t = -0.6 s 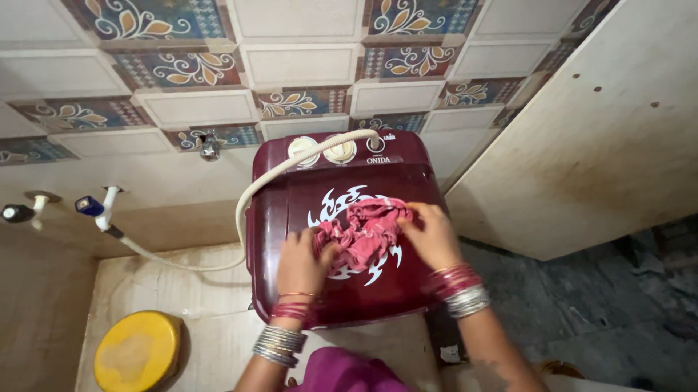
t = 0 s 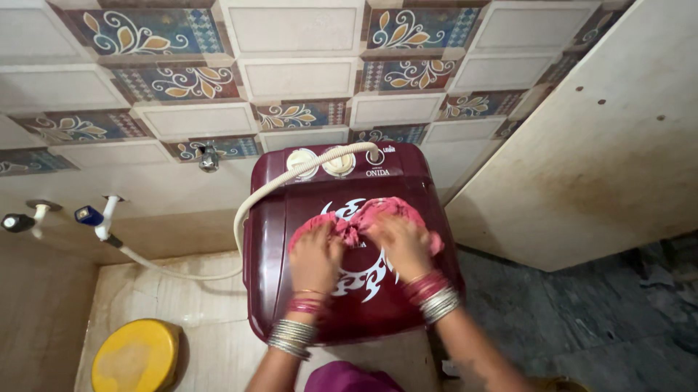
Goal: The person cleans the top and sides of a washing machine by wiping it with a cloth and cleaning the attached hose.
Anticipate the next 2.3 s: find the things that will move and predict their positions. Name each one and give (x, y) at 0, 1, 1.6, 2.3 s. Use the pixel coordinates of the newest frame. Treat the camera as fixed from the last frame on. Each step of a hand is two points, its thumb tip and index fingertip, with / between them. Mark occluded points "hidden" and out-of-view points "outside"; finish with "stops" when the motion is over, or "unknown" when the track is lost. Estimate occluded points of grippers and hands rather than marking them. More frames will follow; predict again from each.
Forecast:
pink cloth: (365, 223) (327, 200) (297, 281) (438, 342)
left hand: (338, 241)/(327, 223) (306, 217)/(299, 190) (271, 327)/(261, 293) (399, 374)/(411, 334)
right hand: (370, 236)/(378, 222) (311, 220)/(311, 200) (280, 325)/(280, 302) (457, 333)/(454, 327)

